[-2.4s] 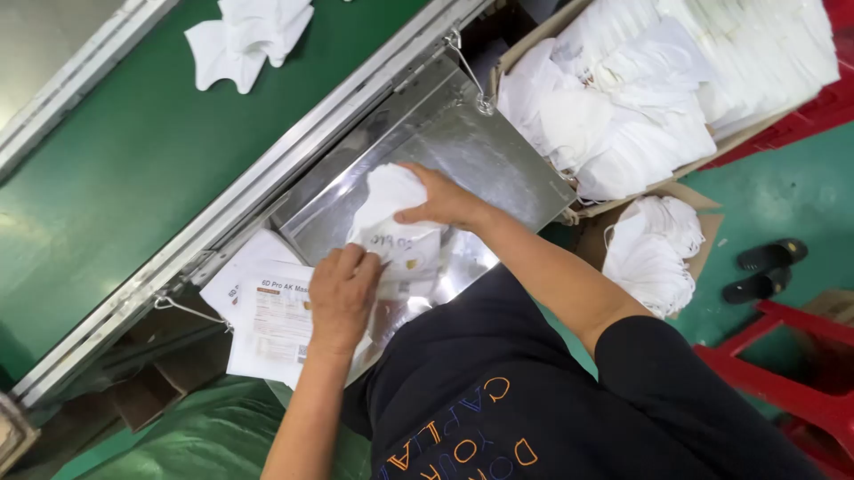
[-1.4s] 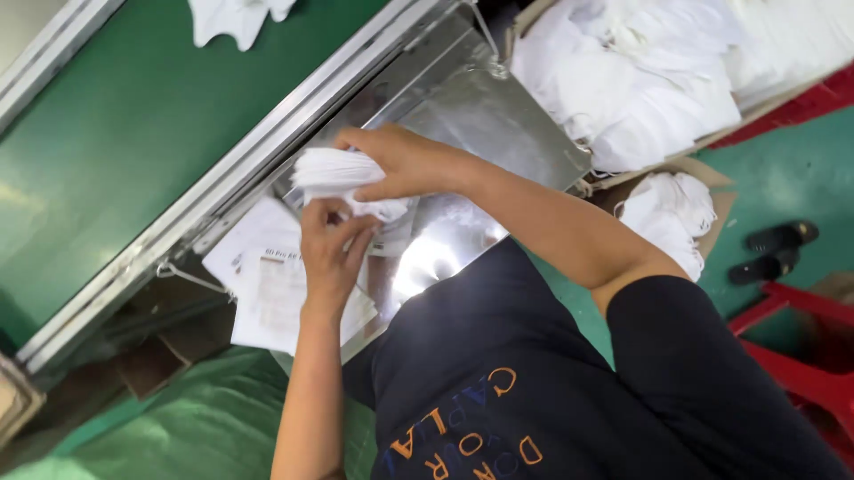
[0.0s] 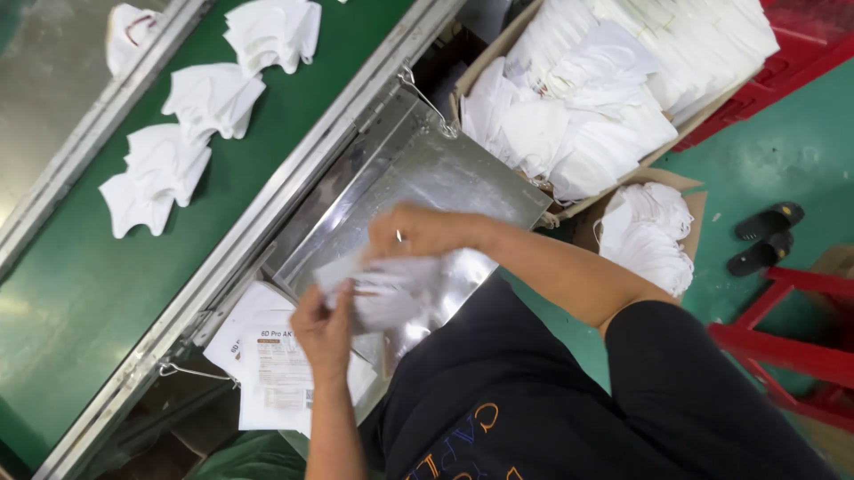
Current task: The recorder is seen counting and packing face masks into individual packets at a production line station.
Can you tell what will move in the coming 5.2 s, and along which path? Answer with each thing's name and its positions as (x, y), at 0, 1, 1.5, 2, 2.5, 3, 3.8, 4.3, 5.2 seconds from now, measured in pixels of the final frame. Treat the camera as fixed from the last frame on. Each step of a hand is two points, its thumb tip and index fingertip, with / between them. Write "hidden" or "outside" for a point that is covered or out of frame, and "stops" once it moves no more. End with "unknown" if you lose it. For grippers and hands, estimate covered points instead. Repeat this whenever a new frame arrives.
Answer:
stack of white folded masks: (378, 289) (349, 236) hidden hidden hidden hidden hidden hidden hidden
printed mask packet: (380, 293) (348, 233) (335, 230) stops
stack of white folded masks: hidden (533, 131) (480, 189) (400, 192) (453, 236) (442, 238) (333, 260) (124, 278) (136, 260)
left hand: (355, 283)/(349, 274) (306, 231)/(287, 227) (458, 225)/(414, 174) (371, 202)/(378, 183) (424, 226)/(427, 186) (416, 228)/(415, 217) (332, 248)/(331, 230) (119, 282)/(55, 306) (141, 263)/(99, 255)
right hand: (383, 267)/(373, 264) (533, 145)/(545, 126) (499, 213)/(515, 166) (640, 50)/(680, 35) (535, 165)/(536, 150) (629, 95)/(635, 69) (379, 293)/(348, 275) (206, 147)/(193, 133) (190, 288)/(131, 246)

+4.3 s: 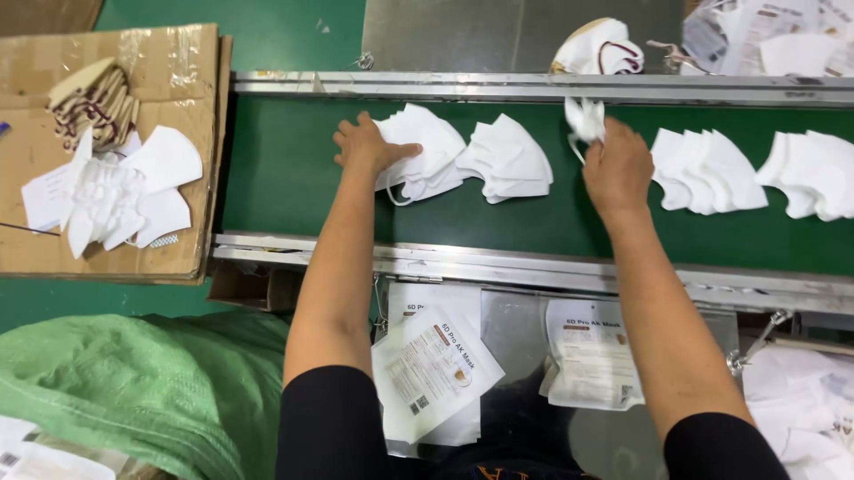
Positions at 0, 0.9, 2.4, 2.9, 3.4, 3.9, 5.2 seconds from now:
stack of white folded masks: (418, 151) (464, 160) (531, 209) (606, 300) (522, 358) (535, 385) (543, 288)
printed mask packet: (434, 371) (434, 371) (434, 371) (434, 371) (434, 371) (434, 371) (498, 381)
left hand: (420, 152)/(364, 118) (460, 163)/(442, 129) (426, 209)/(386, 163) (424, 264)/(420, 255) (522, 411)/(515, 309) (510, 377)/(525, 348) (519, 369)/(507, 354)
right hand: (587, 150)/(588, 133) (477, 216)/(483, 153) (551, 142)/(517, 148) (536, 256)/(539, 243) (512, 356)/(530, 336) (516, 420)/(533, 361) (535, 321)/(540, 278)

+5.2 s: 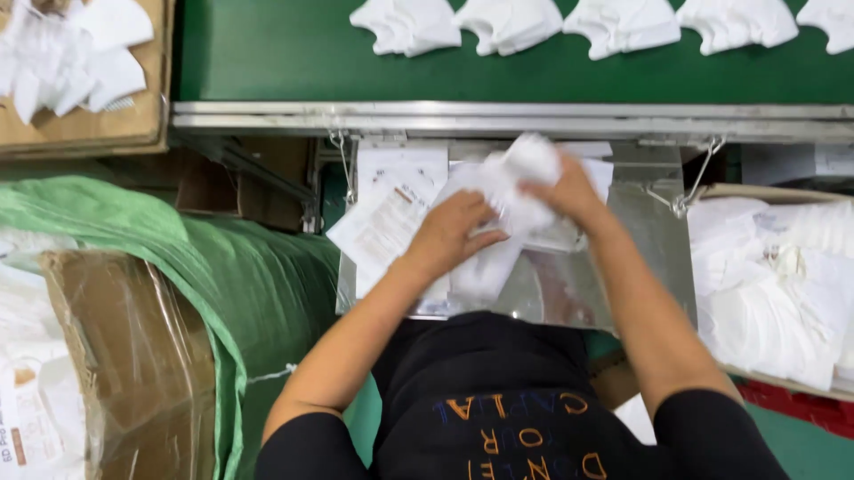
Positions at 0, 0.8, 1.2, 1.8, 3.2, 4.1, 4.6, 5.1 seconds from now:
stack of white folded masks: (524, 176) (486, 135) (505, 155) (505, 221) hidden hidden hidden hidden
printed mask packet: (480, 247) (435, 184) (473, 222) (493, 238) (621, 204) (641, 233) stops
stack of white folded masks: (407, 23) (407, 23) (407, 23) (407, 23) (319, 50) (331, 34) (439, 70) (503, 36)
left hand: (500, 236)/(489, 222) (514, 205)/(510, 195) (508, 193)/(472, 130) (518, 214)/(500, 190) (316, 6)/outside (298, 19)/(314, 44) (455, 115)/(436, 29) (385, 41)/(353, 8)
right hand: (516, 206)/(522, 168) (501, 157)/(497, 118) (524, 193)/(516, 153) (530, 239)/(520, 221) (603, 93)/(657, 42) (365, 39)/(371, 17) (428, 103)/outside (464, 53)/(477, 39)

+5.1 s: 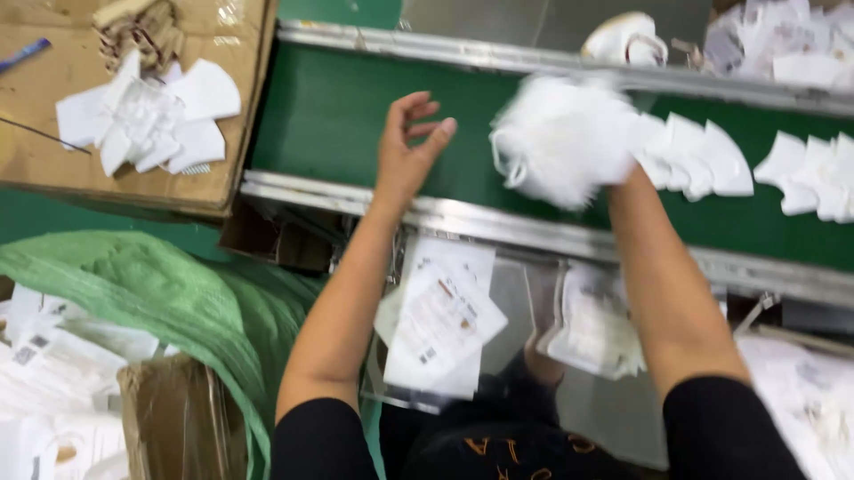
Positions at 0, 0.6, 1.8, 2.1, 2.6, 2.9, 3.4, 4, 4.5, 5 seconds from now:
stack of white folded masks: (563, 140) (576, 191) (562, 278) (583, 332) (562, 335) (566, 327) (579, 339) (558, 312) (551, 328) (532, 357)
printed mask packet: (440, 317) (440, 317) (443, 336) (468, 331) (513, 370) (513, 376) (506, 368) (469, 318) (514, 348) (514, 359)
left hand: (451, 130)/(426, 96) (540, 230)/(546, 123) (446, 285)/(431, 265) (452, 288)/(449, 265) (495, 353)/(495, 342) (523, 350)/(512, 340) (521, 348)/(532, 336) (533, 335)/(550, 329) (535, 331)/(512, 260) (520, 347)/(505, 307)
right hand: (523, 149)/(537, 137) (536, 170)/(546, 140) (577, 264)/(600, 227) (578, 305)/(598, 263) (544, 333)/(565, 280) (553, 313)/(569, 269) (590, 306)/(577, 267) (565, 327)/(550, 262) (569, 321)/(554, 288) (558, 350)/(545, 329)

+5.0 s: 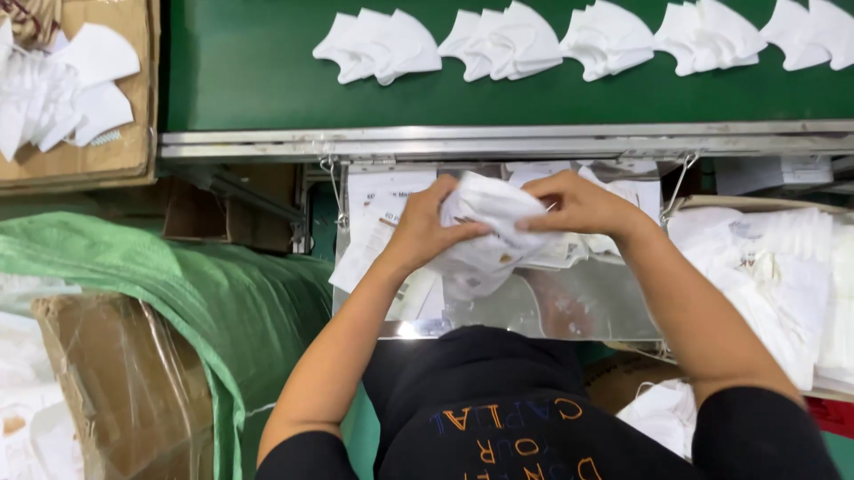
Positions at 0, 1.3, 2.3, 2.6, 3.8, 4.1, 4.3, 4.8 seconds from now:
printed mask packet: (483, 244) (562, 229) stops
stack of white folded masks: (378, 45) (380, 44) (360, 76) (411, 34) (456, 58) (488, 78) outside (463, 74)
left hand: (487, 232)/(467, 199) (362, 60)/(333, 39) (360, 85)/(346, 77) (416, 74)/(400, 48) (465, 127)/(450, 55) (485, 115)/(463, 60) (417, 64)/(391, 32) (483, 111)/outside
right hand: (525, 229)/(509, 214) (674, 152)/(705, 125) (441, 64)/(452, 31) (437, 116)/(452, 28) (471, 122)/(477, 44) (489, 72)/(491, 56) (502, 27)/(515, 14) (468, 71)/(481, 38)

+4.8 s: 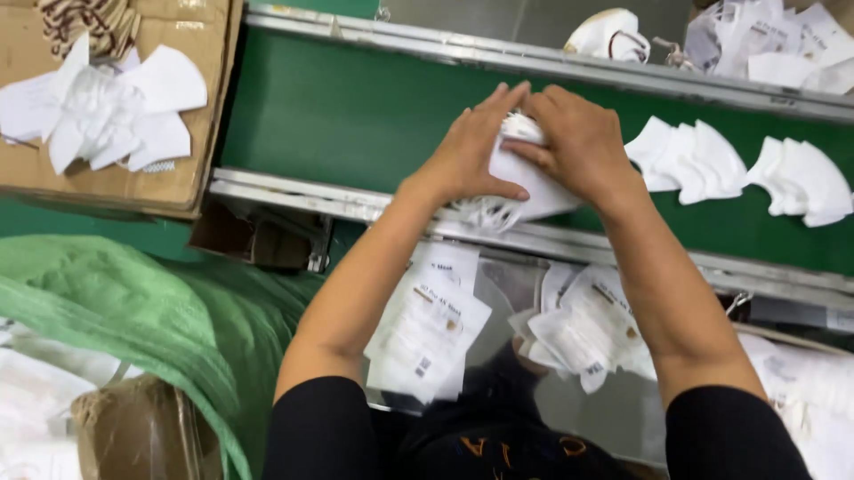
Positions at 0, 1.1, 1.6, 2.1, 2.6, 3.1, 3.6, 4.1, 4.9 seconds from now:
stack of white folded masks: (520, 173) (498, 182) (522, 234) (495, 284) (548, 312) (545, 277) (542, 296) (539, 268) (520, 253)
printed mask packet: (430, 331) (430, 331) (424, 320) (469, 377) (474, 291) (458, 324) (458, 294) (484, 353) (483, 349)
left hand: (525, 197)/(522, 88) (483, 194)/(490, 146) (430, 296)/(432, 285) (465, 320)/(481, 310) (490, 315)/(503, 307) (498, 341)/(508, 336) (487, 332)/(493, 329) (515, 328)/(518, 318) (516, 322)/(522, 313)
right hand: (517, 153)/(537, 126) (487, 198)/(500, 150) (536, 234)/(544, 201) (505, 296)/(508, 254) (562, 308)/(552, 259) (553, 294)/(540, 256) (558, 290)/(543, 255) (542, 287)/(541, 235) (531, 277)/(536, 238)

